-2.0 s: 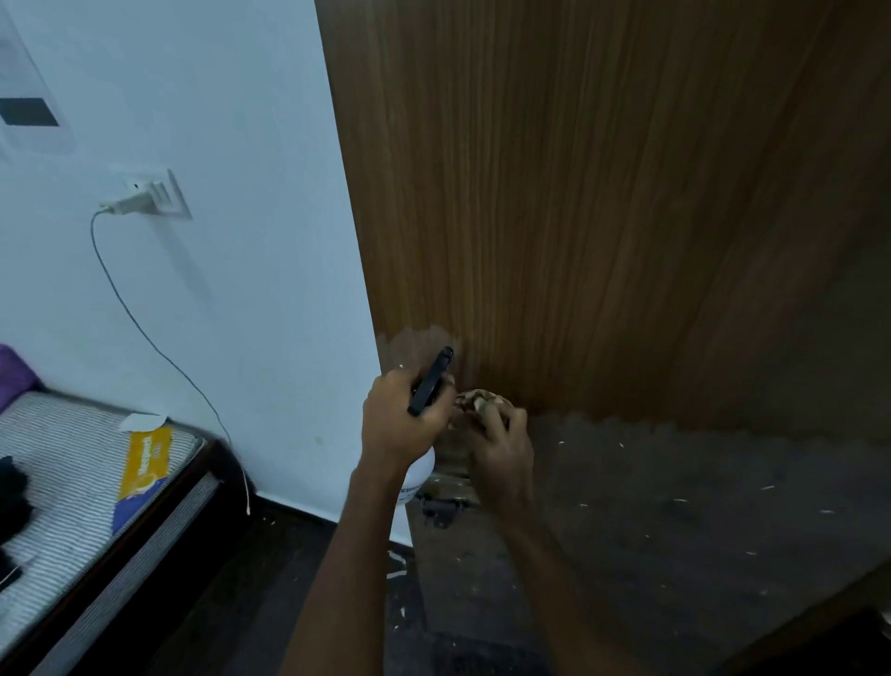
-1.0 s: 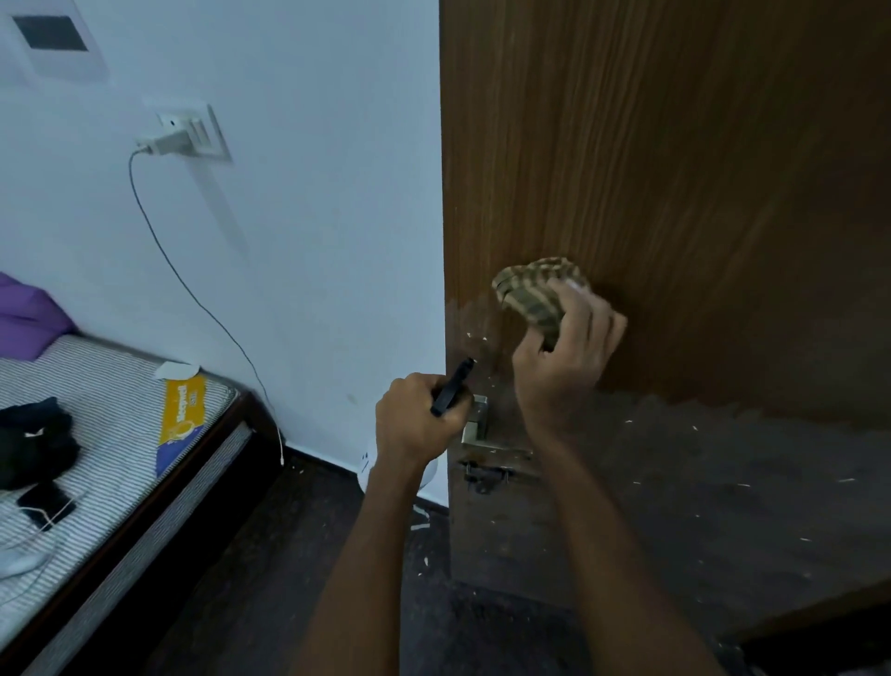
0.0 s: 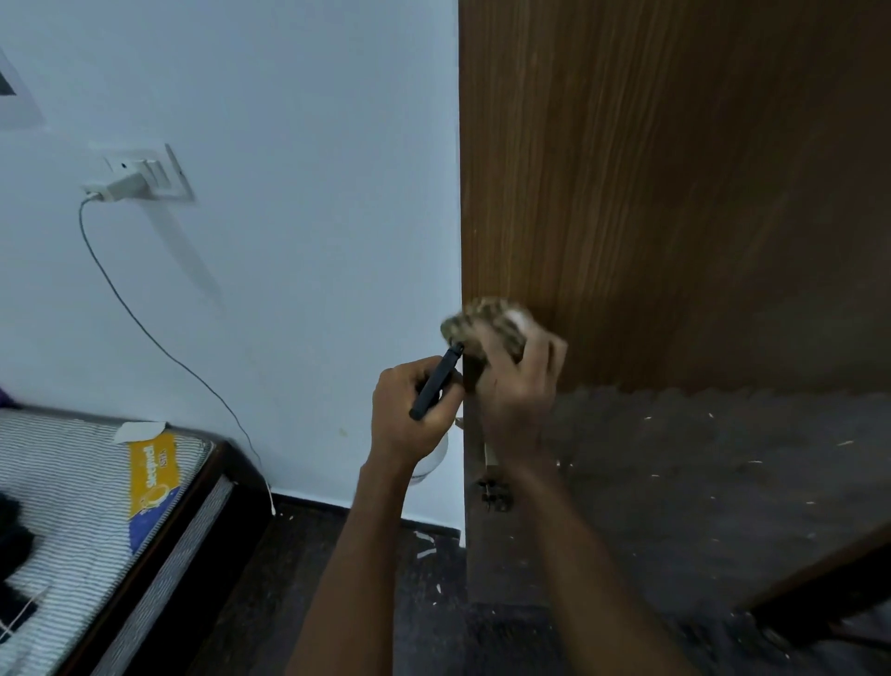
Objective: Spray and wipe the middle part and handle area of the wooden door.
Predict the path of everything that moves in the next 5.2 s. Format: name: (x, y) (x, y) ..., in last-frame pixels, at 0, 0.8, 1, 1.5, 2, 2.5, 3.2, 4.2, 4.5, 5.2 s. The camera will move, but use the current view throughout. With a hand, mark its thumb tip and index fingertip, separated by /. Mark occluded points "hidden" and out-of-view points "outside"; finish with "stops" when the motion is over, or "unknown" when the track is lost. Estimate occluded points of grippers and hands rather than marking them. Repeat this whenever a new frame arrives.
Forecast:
white spray bottle with black nozzle: (429, 415) (429, 438) (438, 450) (430, 494) (419, 489) (442, 474) (452, 531) (435, 507) (449, 504) (433, 511)
brown checked cloth: (483, 328) (497, 401) (509, 373) (538, 412) (504, 427) (487, 425) (578, 458) (509, 474) (515, 476) (496, 451)
left hand: (451, 374)/(443, 400) (456, 402)/(451, 423) (466, 417)/(460, 434) (476, 462)/(467, 480) (466, 456)/(458, 471) (471, 446)/(467, 459) (508, 510)/(496, 517) (472, 476)/(459, 498) (486, 474)/(478, 490) (468, 480)/(459, 500)
right hand: (497, 338)/(487, 323) (512, 414)/(494, 400) (540, 388)/(512, 371) (544, 442)/(553, 404) (501, 449)/(515, 427) (500, 440)/(496, 430) (569, 475)/(589, 454) (535, 494)/(530, 466) (542, 488)/(538, 465) (508, 459)/(507, 438)

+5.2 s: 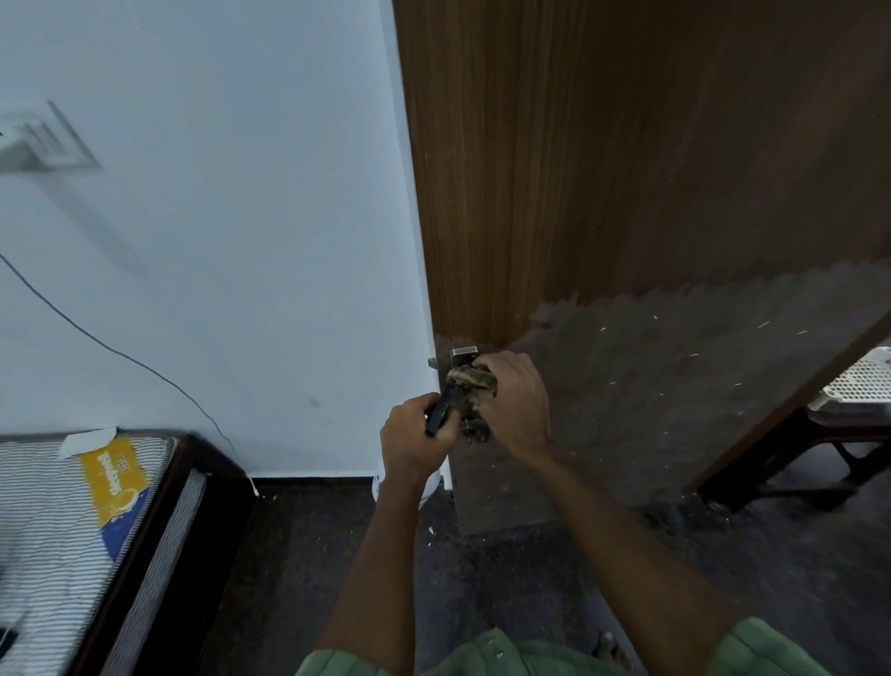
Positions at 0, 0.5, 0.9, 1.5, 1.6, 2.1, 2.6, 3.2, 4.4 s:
white spray bottle with black nozzle: (422, 443) (403, 426) (408, 425) (391, 422) (387, 422) (385, 418) (390, 413) (411, 442) (442, 421)
brown checked cloth: (472, 381) (441, 358) (450, 360) (438, 358) (434, 362) (444, 406) (439, 413) (474, 425) (502, 358)
left hand: (450, 410)/(445, 429) (430, 395)/(429, 406) (434, 396)/(432, 413) (412, 389)/(413, 408) (410, 391)/(411, 406) (408, 392)/(402, 411) (413, 388)/(410, 403) (454, 426)/(444, 436) (468, 397)/(464, 404)
right hand: (484, 385)/(481, 367) (450, 349)/(445, 348) (468, 359)/(452, 348) (437, 367)/(445, 358) (434, 369)/(440, 366) (447, 410)/(442, 414) (442, 408)/(431, 404) (481, 409)/(477, 401) (499, 369)/(496, 359)

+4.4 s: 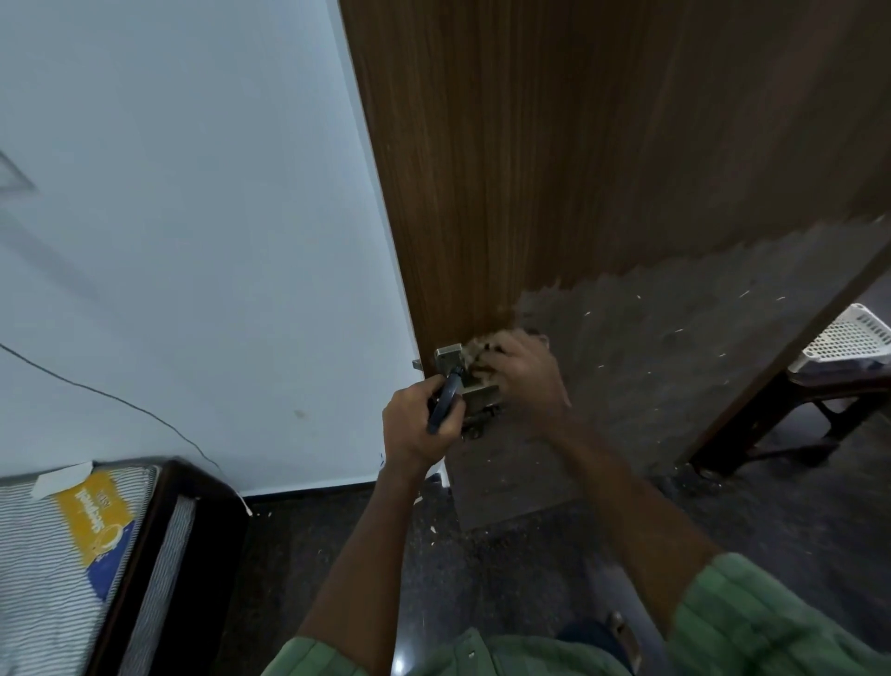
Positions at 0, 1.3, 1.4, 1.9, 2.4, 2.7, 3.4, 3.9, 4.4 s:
white spray bottle with black nozzle: (433, 425) (501, 397) (502, 398) (523, 389) (550, 398) (565, 390) (587, 363) (624, 344) (642, 328)
brown checked cloth: (489, 354) (530, 339) (530, 317) (555, 290) (622, 261) (623, 262) (595, 348) (632, 329) (664, 303)
left hand: (458, 397)/(455, 406) (517, 357)/(515, 366) (518, 359)/(517, 369) (536, 349)/(541, 367) (591, 356)/(580, 374) (601, 353)/(591, 371) (605, 327)/(601, 351) (642, 307)/(637, 331) (662, 293)/(659, 316)
right hand: (487, 365)/(483, 355) (533, 361)/(511, 355) (525, 338)/(511, 329) (562, 304)/(549, 289) (640, 274)/(633, 250) (645, 268)/(631, 252) (605, 356)/(593, 347) (646, 337)/(628, 331) (679, 321)/(661, 299)

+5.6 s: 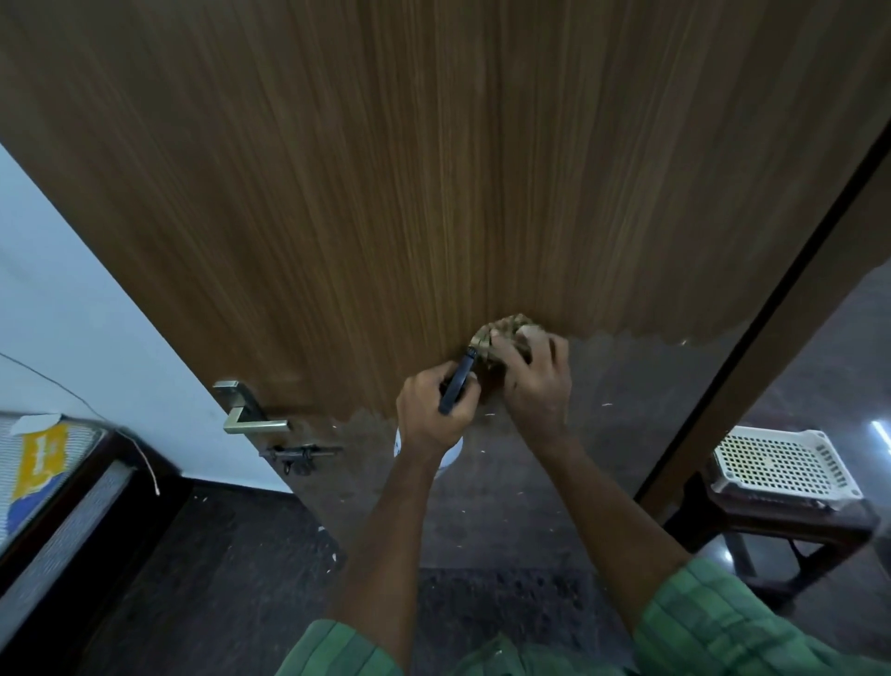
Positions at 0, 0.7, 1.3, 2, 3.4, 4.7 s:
white spray bottle with black nozzle: (444, 411) (490, 405) (518, 407) (552, 397) (639, 386) (607, 434)
brown checked cloth: (503, 339) (544, 361) (574, 357) (606, 362) (717, 316) (679, 383)
left hand: (467, 377)/(452, 402) (513, 371)/(502, 392) (538, 375)/(526, 395) (580, 367)/(570, 388) (676, 363)/(667, 381) (641, 416)/(629, 425)
right hand: (518, 346)/(504, 336) (557, 373)/(541, 362) (592, 364)/(580, 359) (618, 372)/(606, 360) (724, 324)/(723, 318) (697, 415)/(694, 379)

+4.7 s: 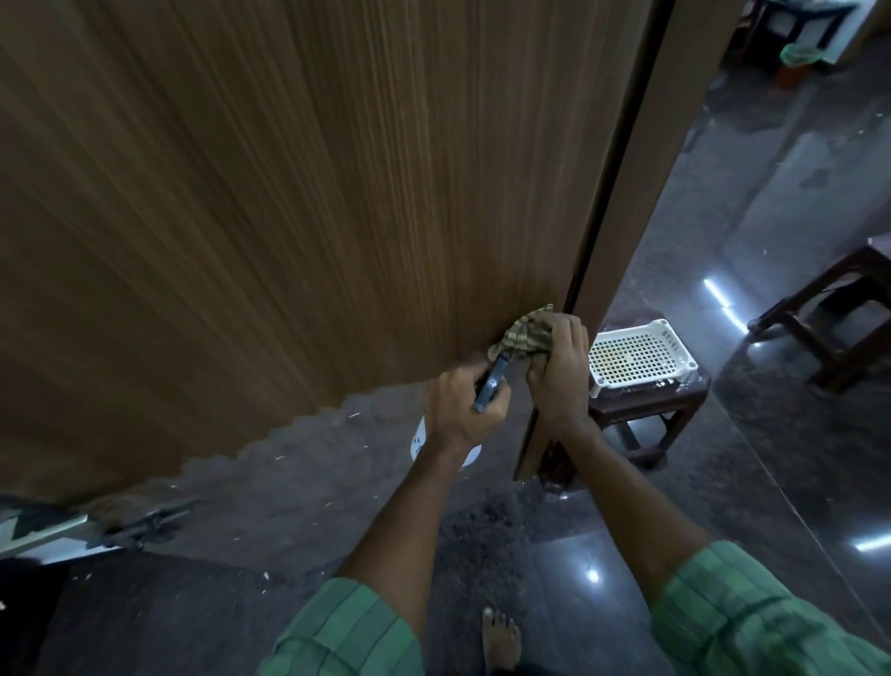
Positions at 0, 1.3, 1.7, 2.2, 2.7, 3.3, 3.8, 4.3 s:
white spray bottle with black nozzle: (466, 410) (459, 443) (454, 448) (455, 441) (440, 459) (410, 463) (391, 479) (357, 492)
brown checked cloth: (526, 333) (543, 329) (515, 371) (503, 392) (492, 397) (480, 362) (452, 386) (397, 431)
left hand: (495, 381)/(483, 396) (494, 404)/(485, 423) (493, 420)/(487, 424) (490, 410)/(482, 415) (478, 435)/(468, 429) (444, 431)/(432, 432) (425, 446)/(414, 446) (384, 447)/(376, 460)
right hand: (548, 360)/(538, 326) (562, 345)/(562, 322) (512, 385)/(516, 367) (506, 401)/(505, 385) (494, 399)/(494, 386) (498, 368)/(486, 350) (459, 393)/(449, 377) (392, 435)/(381, 431)

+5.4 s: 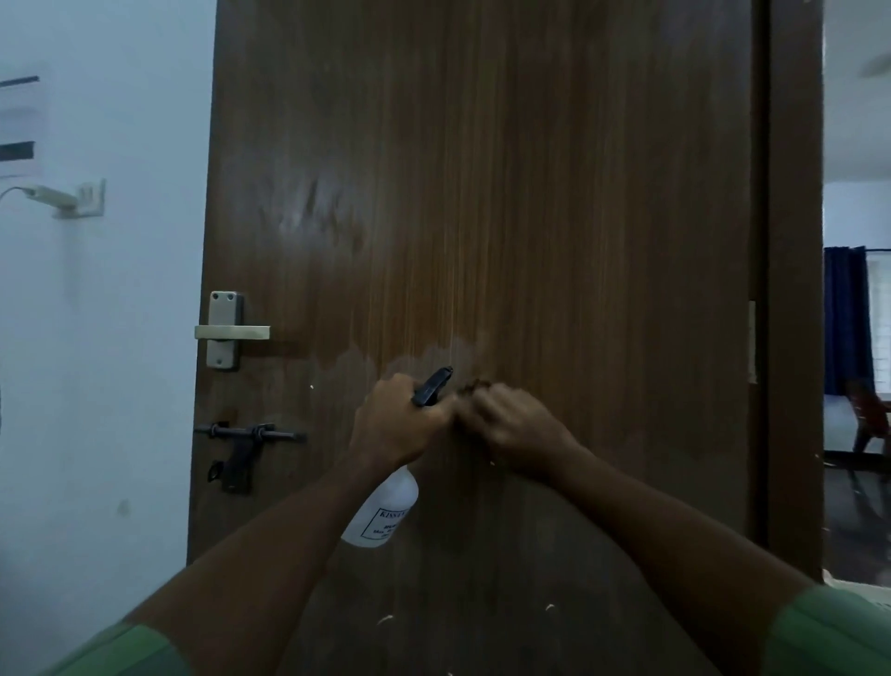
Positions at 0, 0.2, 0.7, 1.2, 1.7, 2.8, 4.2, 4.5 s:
white spray bottle with black nozzle: (390, 468) (380, 462) (353, 456) (305, 468) (280, 468) (182, 476) (96, 469) (108, 459)
brown checked cloth: (475, 401) (483, 348) (466, 322) (424, 336) (364, 393) (308, 342) (203, 390) (246, 361)
left hand: (453, 398)/(429, 425) (435, 395)/(418, 418) (418, 392)/(401, 411) (365, 404)/(347, 426) (340, 404)/(323, 426) (246, 409)/(224, 429) (168, 400)/(133, 430) (171, 396)/(140, 424)
right hand: (474, 430)/(457, 391) (493, 360)/(474, 329) (478, 336)/(469, 303) (430, 356)/(423, 320) (360, 406)/(343, 385) (327, 355)/(321, 327) (208, 409)/(199, 397) (270, 376)/(263, 356)

